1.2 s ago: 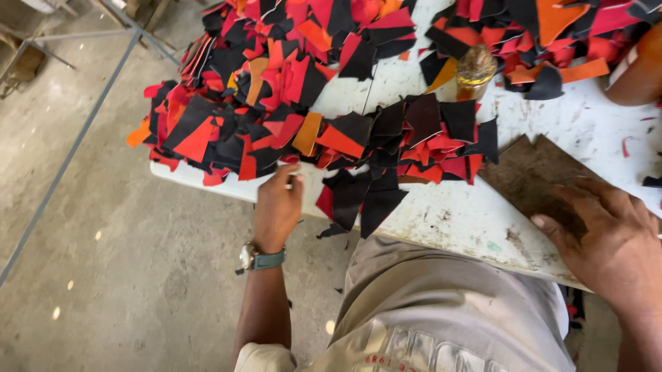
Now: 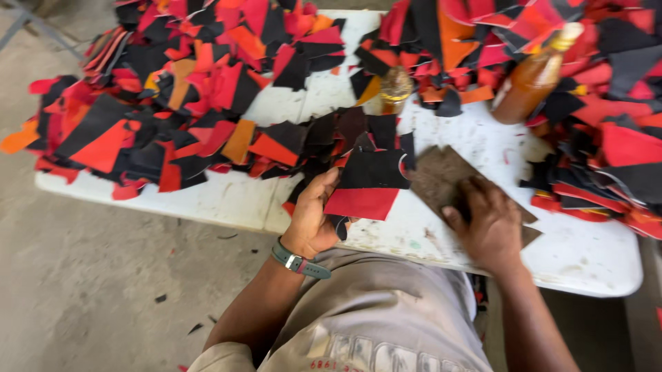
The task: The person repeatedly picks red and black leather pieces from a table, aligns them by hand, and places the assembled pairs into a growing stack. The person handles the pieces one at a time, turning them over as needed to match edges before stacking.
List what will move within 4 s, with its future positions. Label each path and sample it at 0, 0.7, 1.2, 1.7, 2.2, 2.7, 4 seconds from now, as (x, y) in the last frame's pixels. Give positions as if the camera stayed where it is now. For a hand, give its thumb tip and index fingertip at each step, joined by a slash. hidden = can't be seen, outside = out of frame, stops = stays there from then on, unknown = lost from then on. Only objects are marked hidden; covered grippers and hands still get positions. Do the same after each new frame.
red and black joined leather piece: (367, 186) (442, 202) (435, 148) (428, 152) (431, 152) (465, 185) (439, 215)
brown notched template board: (468, 196) (469, 229) stops
left hand: (334, 174)/(352, 172) (412, 186)/(413, 164) (415, 135)/(426, 136) (406, 135)/(416, 141) (402, 110)/(407, 126) (424, 184)/(421, 179) (402, 217)/(390, 230)
right hand: (442, 209)/(462, 179) (472, 190)/(463, 170) (485, 171)/(467, 171) (494, 171)/(466, 177) (494, 173)/(466, 182) (516, 170)/(524, 155) (472, 248)/(484, 207)

